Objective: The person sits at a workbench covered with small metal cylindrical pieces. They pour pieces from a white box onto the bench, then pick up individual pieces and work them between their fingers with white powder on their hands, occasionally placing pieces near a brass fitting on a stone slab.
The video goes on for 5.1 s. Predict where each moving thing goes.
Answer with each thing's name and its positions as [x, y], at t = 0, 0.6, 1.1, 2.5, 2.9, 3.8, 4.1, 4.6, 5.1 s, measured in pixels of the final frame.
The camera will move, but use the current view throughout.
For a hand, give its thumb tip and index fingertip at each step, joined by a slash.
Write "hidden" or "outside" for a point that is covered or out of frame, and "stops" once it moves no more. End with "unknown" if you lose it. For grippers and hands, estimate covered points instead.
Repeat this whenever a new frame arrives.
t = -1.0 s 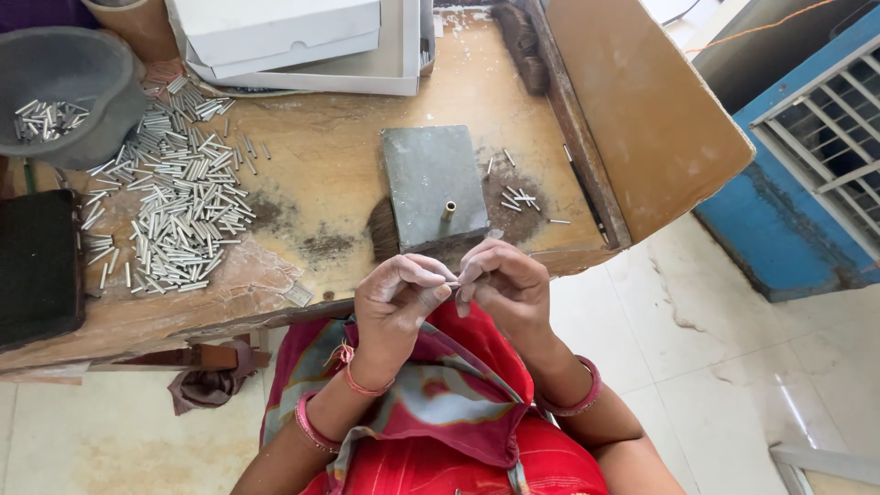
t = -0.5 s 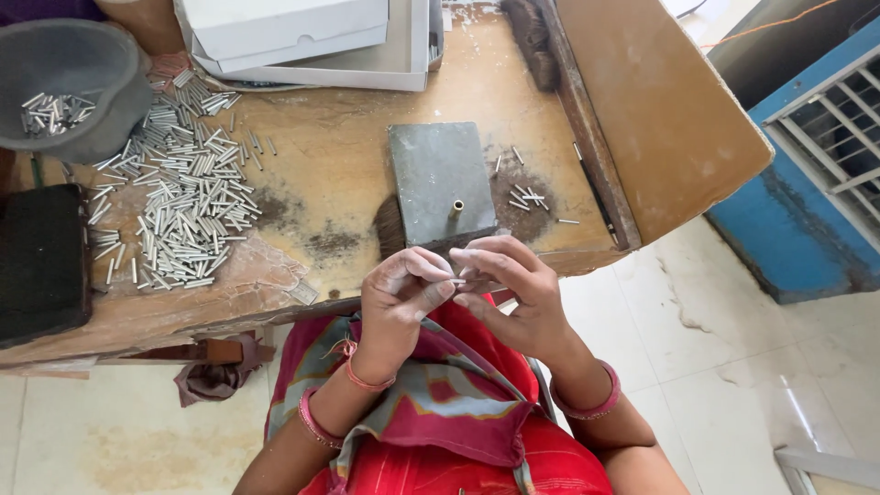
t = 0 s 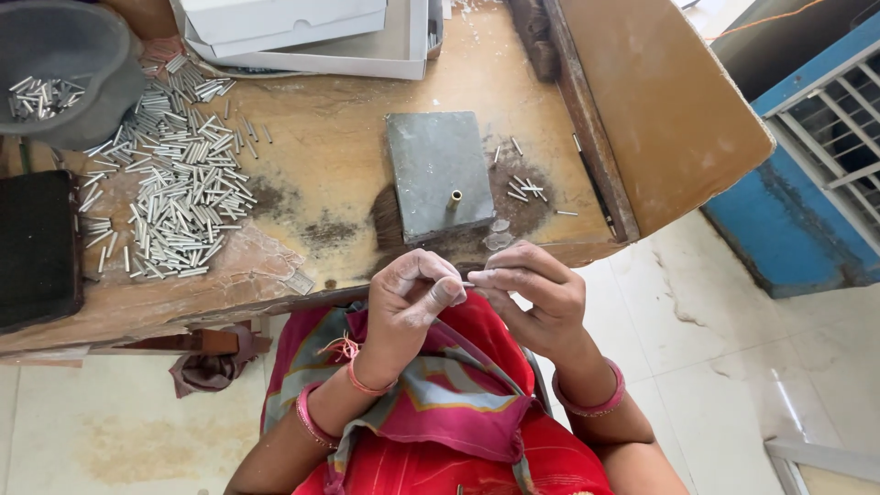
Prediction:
left hand: [455, 281]/[450, 288] [462, 290]/[454, 290] [467, 294]/[457, 293] [403, 204]/[395, 187] [400, 238]/[392, 192] [372, 247]/[374, 224] [382, 245]/[379, 236] [410, 275]/[412, 257] [410, 278]/[404, 277]
right hand: [482, 288]/[480, 273] [479, 294]/[489, 276] [480, 296]/[485, 290] [547, 215]/[545, 204] [529, 233]/[528, 224] [396, 241]/[394, 232] [397, 241]/[392, 231] [436, 272]/[429, 265] [417, 288]/[419, 266]

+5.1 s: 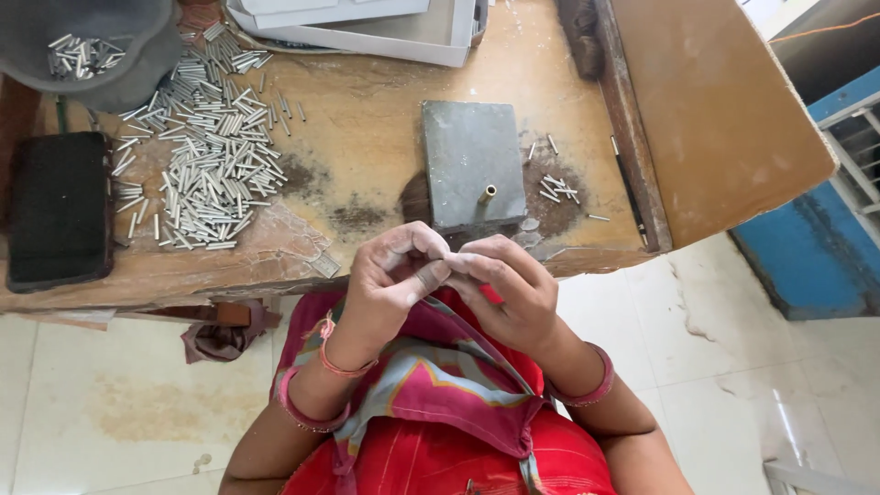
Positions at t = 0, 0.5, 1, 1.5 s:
small silver metal pin: hidden hidden [473, 242] [479, 263]
left hand: [447, 265]/[443, 264] [270, 211]/[274, 195] [452, 237]/[459, 229] [466, 264]/[477, 253]
right hand: [454, 276]/[461, 254] [472, 263]/[475, 256] [483, 251]/[483, 247] [494, 256]/[485, 252]

